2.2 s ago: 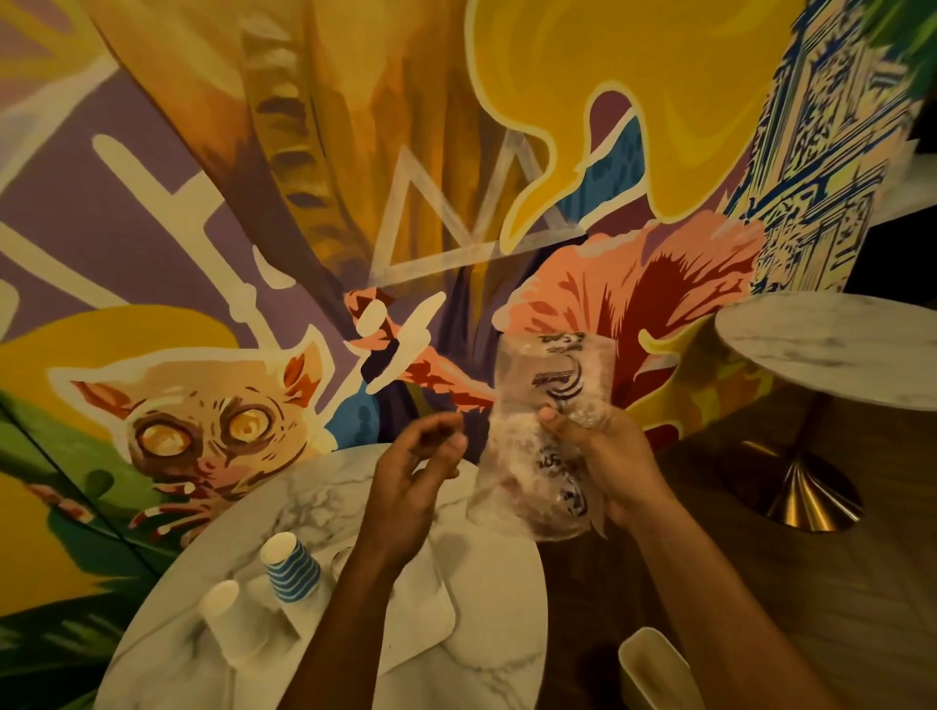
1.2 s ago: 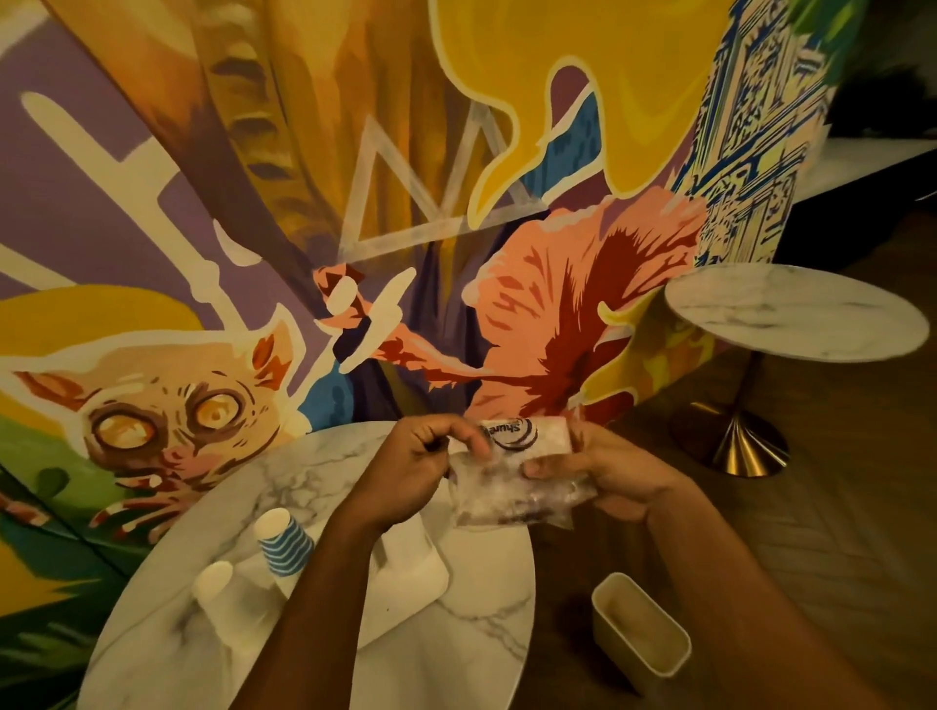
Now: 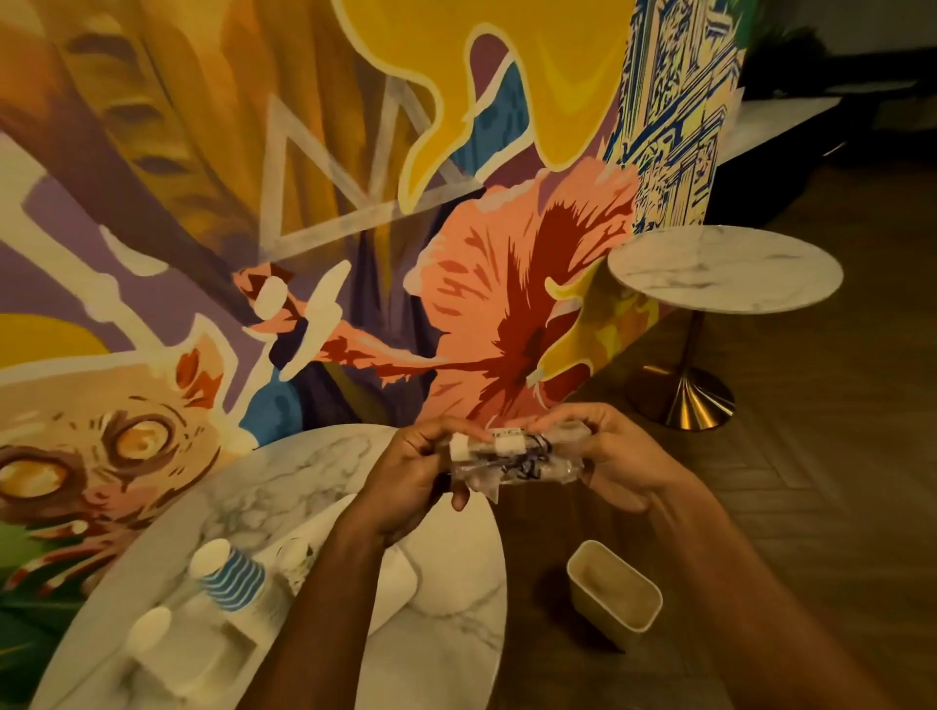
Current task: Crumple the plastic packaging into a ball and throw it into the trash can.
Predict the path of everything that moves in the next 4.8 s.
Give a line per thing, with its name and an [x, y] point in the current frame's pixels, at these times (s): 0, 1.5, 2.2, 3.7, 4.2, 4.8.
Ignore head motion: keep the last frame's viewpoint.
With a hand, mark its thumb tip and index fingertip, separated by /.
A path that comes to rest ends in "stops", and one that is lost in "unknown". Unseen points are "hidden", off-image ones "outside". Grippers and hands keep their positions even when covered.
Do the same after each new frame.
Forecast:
printed plastic packaging with dark logo: [517, 457] [626, 475] [625, 598] [656, 455] hidden hidden
left hand: [462, 457]/[491, 445] [615, 494]/[622, 479] [622, 593]/[617, 590] [550, 401]/[558, 396] [379, 543]/[389, 533] outside
right hand: [543, 455]/[523, 434] [620, 480]/[609, 482] [642, 567]/[642, 556] [573, 385]/[564, 379] [408, 497]/[394, 494] [224, 706]/outside

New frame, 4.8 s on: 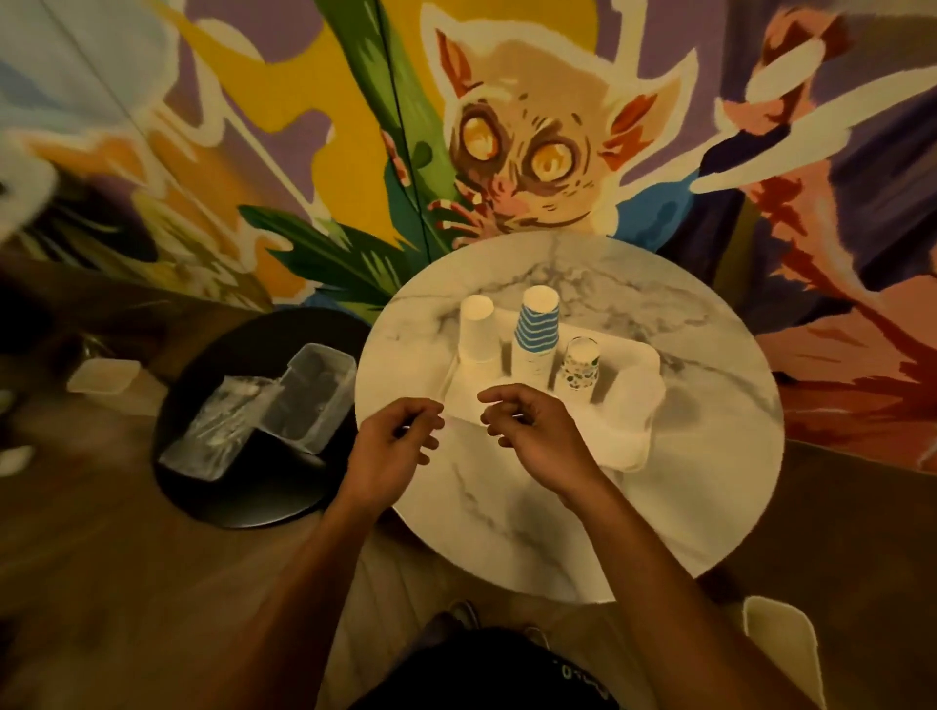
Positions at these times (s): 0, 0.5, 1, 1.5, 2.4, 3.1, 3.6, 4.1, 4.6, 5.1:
plain clear plastic bag: [220, 427] [220, 427] [220, 427] [226, 431] [242, 250] [483, 272] [589, 326] [554, 367] [501, 377] [569, 403]
left hand: [429, 410]/[439, 406] [272, 394]/[282, 389] [197, 395]/[192, 391] [210, 419]/[201, 411] [234, 246]/[238, 250] [432, 269]/[428, 231] [534, 315]/[533, 245] [506, 263]/[513, 263] [363, 251]/[481, 295] [542, 396]/[565, 388]
right hand: [492, 411]/[477, 398] [335, 386]/[331, 380] [211, 366]/[215, 362] [248, 382]/[252, 376] [290, 238]/[310, 272] [522, 273]/[521, 258] [668, 305]/[687, 260] [586, 318]/[673, 205] [513, 369]/[513, 351] [585, 384]/[592, 355]

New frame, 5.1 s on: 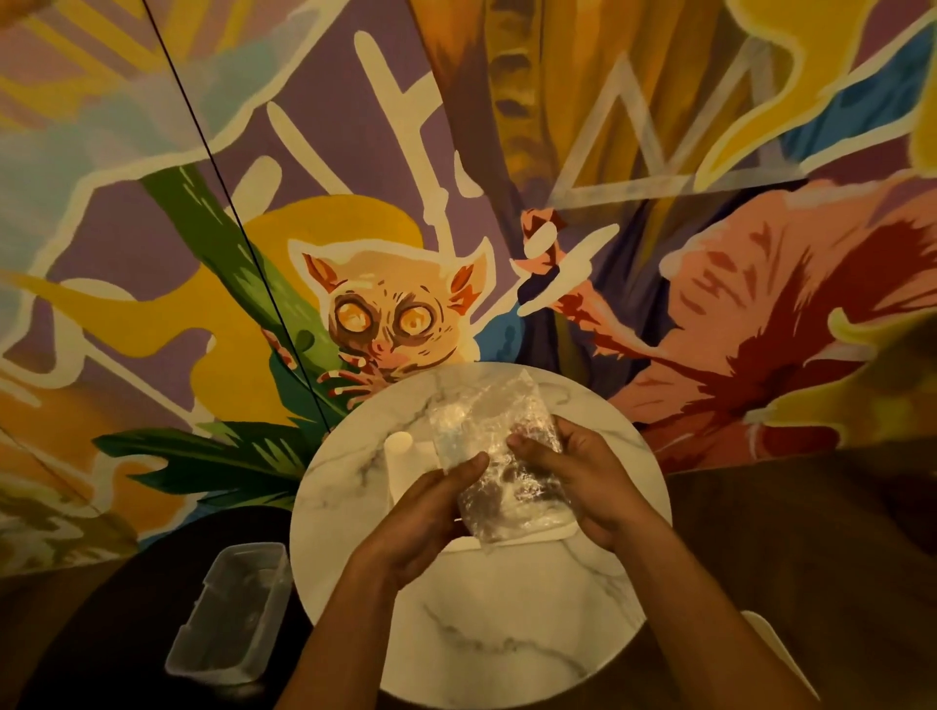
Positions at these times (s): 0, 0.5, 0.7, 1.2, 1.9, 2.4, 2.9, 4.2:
plain clear plastic bag: [507, 461] [606, 423] [628, 419] [616, 470] [651, 469] [811, 446] [881, 486] [793, 694]
left hand: [489, 460]/[499, 456] [570, 425]/[564, 390] [585, 422]/[594, 389] [552, 440]/[583, 441] [654, 453]/[652, 434] [783, 443]/[823, 430] [879, 462]/[860, 455] [786, 686]/[781, 681]
right hand: [512, 441]/[508, 424] [637, 414]/[611, 393] [668, 400]/[647, 387] [625, 433]/[599, 440] [651, 457]/[640, 441] [820, 437]/[822, 429] [896, 493]/[872, 477] [824, 703]/[828, 687]

